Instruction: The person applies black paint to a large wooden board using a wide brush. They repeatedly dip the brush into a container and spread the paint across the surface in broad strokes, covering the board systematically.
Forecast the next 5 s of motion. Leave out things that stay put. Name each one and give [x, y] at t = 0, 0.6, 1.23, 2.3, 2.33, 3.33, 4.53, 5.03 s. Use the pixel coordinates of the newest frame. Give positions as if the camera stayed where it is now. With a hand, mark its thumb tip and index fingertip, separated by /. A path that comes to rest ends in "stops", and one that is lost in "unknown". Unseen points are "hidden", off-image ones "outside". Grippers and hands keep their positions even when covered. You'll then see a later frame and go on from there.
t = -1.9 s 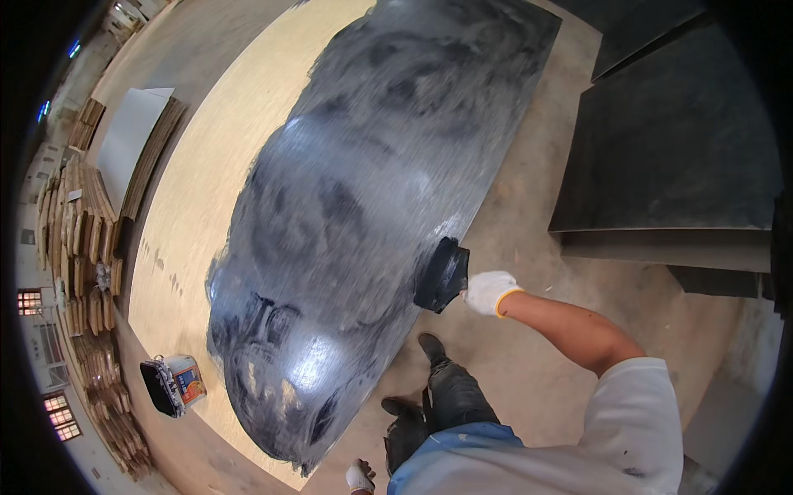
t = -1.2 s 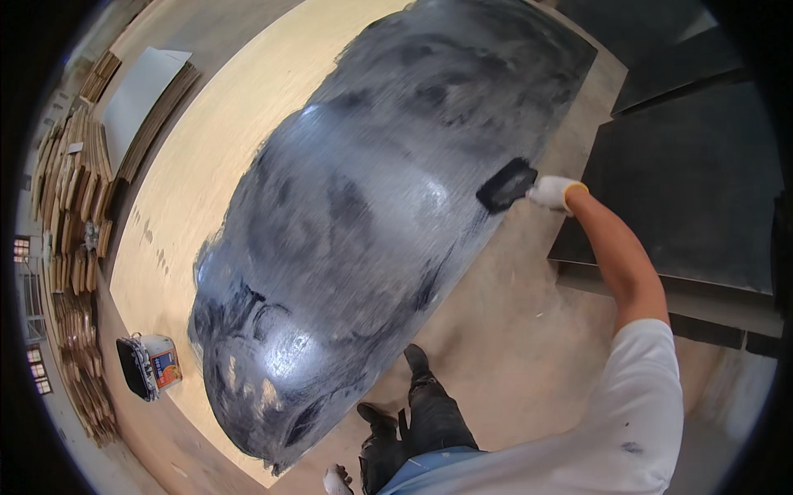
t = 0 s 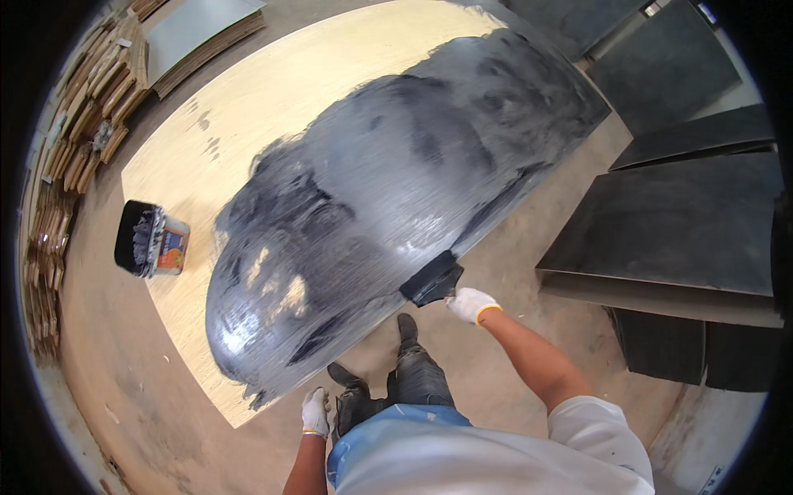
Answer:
wide black paint brush: [434, 281] [309, 336] [412, 292] [389, 310] [386, 314] [437, 238] [305, 308] [280, 285]
left hand: [321, 389]/[324, 387] [325, 348]/[334, 352] [425, 313]/[417, 324] [404, 337]/[398, 341] [398, 342]/[394, 345] [437, 258]/[426, 266] [305, 328]/[305, 332] [275, 314]/[276, 316]
right hand: [447, 298]/[455, 303] [323, 362]/[326, 352] [510, 353]/[505, 346] [486, 328]/[477, 319] [488, 327]/[480, 319] [511, 351]/[506, 343] [472, 338]/[470, 326] [466, 351]/[465, 338]

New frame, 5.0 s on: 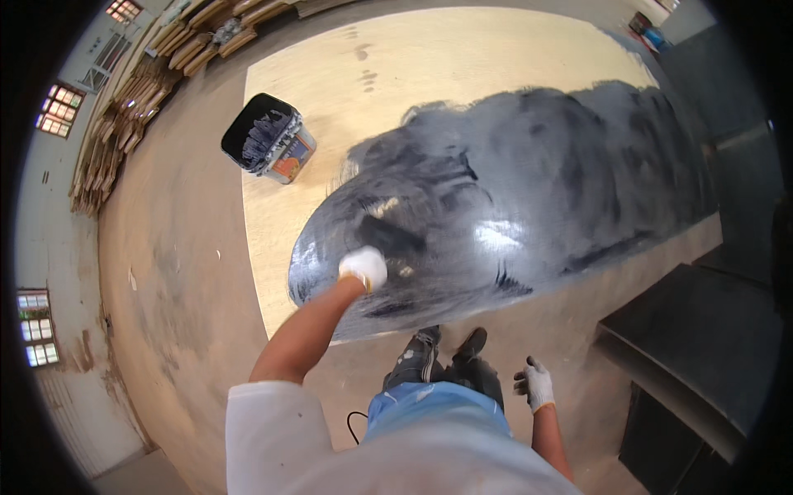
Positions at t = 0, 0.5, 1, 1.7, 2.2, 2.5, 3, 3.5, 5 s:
wide black paint brush: [390, 238] [365, 210] [379, 229] [373, 250] [385, 248] [379, 231] [363, 260] [363, 240] [343, 283]
left hand: [374, 262]/[372, 265] [370, 241]/[359, 246] [366, 242]/[355, 240] [354, 259]/[344, 254] [353, 253]/[350, 250] [357, 250]/[353, 248] [348, 264]/[337, 258] [344, 259]/[336, 256] [320, 293]/[315, 288]
right hand: [527, 368]/[529, 356] [514, 381]/[516, 367] [492, 418]/[497, 406] [454, 415]/[461, 403] [440, 415]/[450, 404] [428, 413]/[439, 402] [440, 420]/[452, 410] [443, 415]/[456, 401] [450, 411]/[461, 398]

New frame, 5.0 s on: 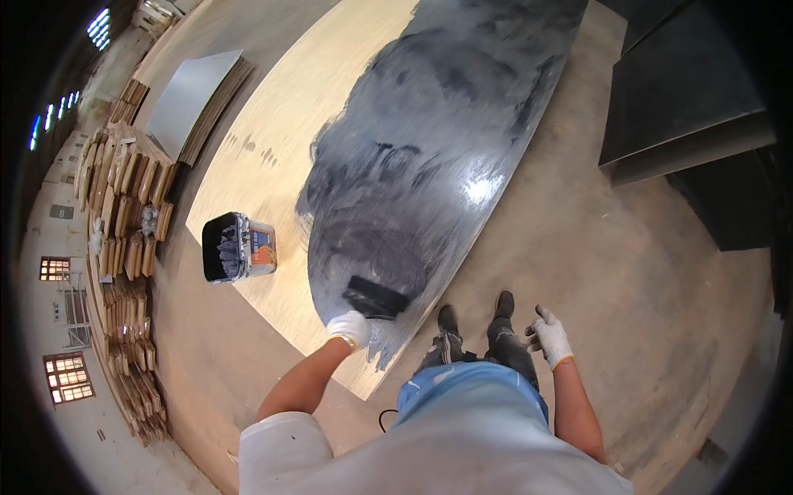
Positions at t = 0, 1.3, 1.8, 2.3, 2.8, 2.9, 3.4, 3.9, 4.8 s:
wide black paint brush: [374, 299] [368, 339] [399, 183] [377, 149] [342, 151] [349, 145] [385, 140] [414, 159] [348, 294]
left hand: [363, 320]/[358, 321] [375, 353]/[368, 360] [397, 203]/[395, 208] [363, 165]/[361, 168] [347, 159]/[346, 162] [354, 154]/[352, 155] [377, 150]/[374, 154] [408, 179]/[408, 185] [364, 310]/[365, 313]
right hand: [538, 323]/[540, 307] [533, 289]/[527, 274] [563, 292]/[560, 282] [571, 272]/[573, 264] [567, 262]/[567, 254] [565, 265]/[566, 257] [563, 270]/[564, 261] [548, 270]/[548, 261] [542, 299]/[535, 284]

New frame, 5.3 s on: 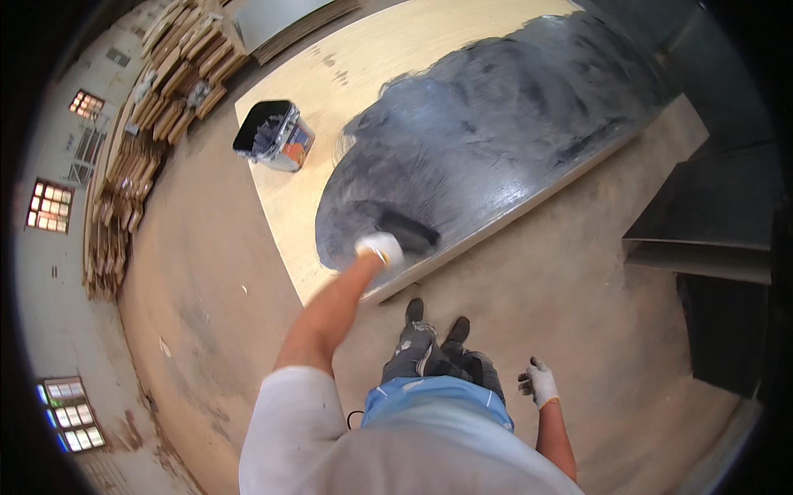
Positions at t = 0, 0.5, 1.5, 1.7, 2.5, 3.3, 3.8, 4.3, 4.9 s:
wide black paint brush: [406, 233] [362, 291] [421, 269] [402, 284] [495, 219] [501, 219] [502, 222] [483, 237] [411, 279]
left hand: [390, 255]/[386, 254] [355, 310]/[346, 308] [331, 394]/[340, 393] [348, 415]/[357, 414] [348, 448]/[353, 449] [347, 441]/[353, 441] [347, 445]/[353, 446] [343, 440]/[346, 440] [340, 428]/[346, 429]
right hand: [528, 368]/[532, 356] [455, 373]/[464, 358] [432, 309]/[431, 283] [423, 315]/[422, 288] [518, 251]/[510, 225] [532, 240]/[524, 217] [529, 248]/[521, 222] [510, 260]/[499, 242] [427, 315]/[426, 288]

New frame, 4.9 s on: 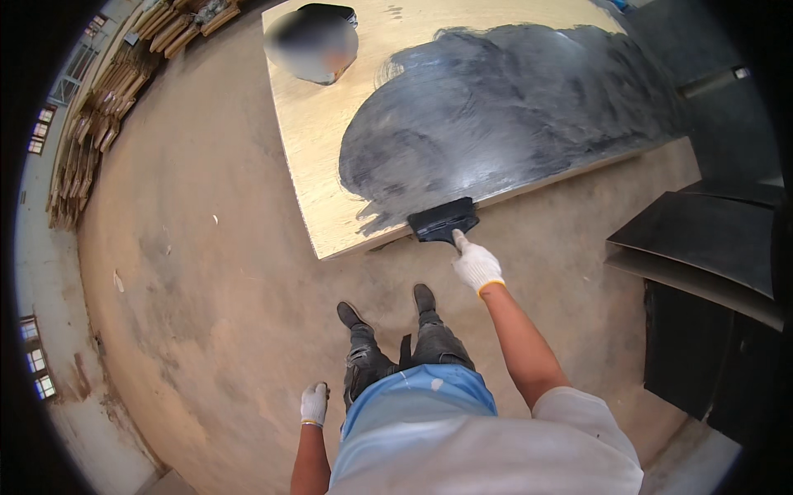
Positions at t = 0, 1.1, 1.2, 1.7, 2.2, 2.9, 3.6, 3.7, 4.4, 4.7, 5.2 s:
wide black paint brush: [444, 222] [441, 225] [456, 220] [381, 243] [356, 252] [352, 258] [378, 244] [382, 241] [376, 247] [359, 267] [374, 253]
left hand: [322, 385]/[327, 386] [301, 371]/[306, 372] [299, 370]/[304, 372] [302, 371]/[307, 374] [295, 360]/[300, 365] [271, 358]/[276, 362] [266, 356]/[271, 360] [265, 356]/[270, 360] [270, 364]/[275, 365] [284, 371]/[290, 375] [320, 398]/[325, 398]
right hand: [456, 262]/[456, 234] [458, 259]/[457, 233] [467, 255]/[466, 229] [397, 275]/[397, 256] [375, 287]/[373, 262] [370, 291]/[370, 263] [385, 287]/[390, 254] [388, 283]/[395, 251] [388, 282]/[392, 253] [380, 298]/[376, 273] [387, 296]/[378, 284]

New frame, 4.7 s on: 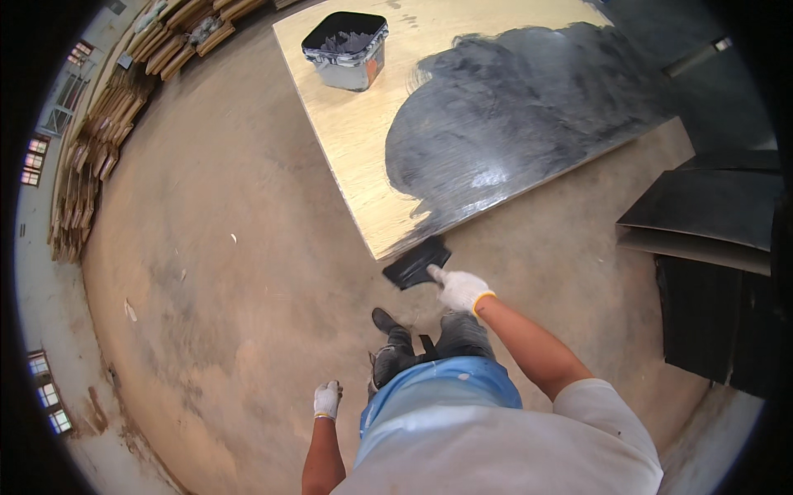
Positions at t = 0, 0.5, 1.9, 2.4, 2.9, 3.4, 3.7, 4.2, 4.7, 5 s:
wide black paint brush: [418, 264] [429, 249] [405, 259] [432, 211] [426, 219] [408, 201] [427, 181] [428, 183] [414, 149] [379, 35]
left hand: [335, 381]/[339, 384] [377, 403]/[380, 403] [378, 409]/[382, 410] [379, 403]/[384, 403] [413, 407]/[419, 406] [416, 404]/[421, 404] [383, 404]/[392, 405] [247, 324]/[253, 328] [266, 150]/[274, 155] [305, 68]/[316, 77]
right hand: [442, 290]/[433, 268] [448, 287]/[435, 279] [420, 279]/[421, 287] [451, 223]/[454, 232] [447, 230]/[455, 225] [427, 210]/[438, 213] [443, 195]/[449, 202] [424, 212]/[442, 198] [382, 174]/[398, 175] [378, 65]/[395, 55]

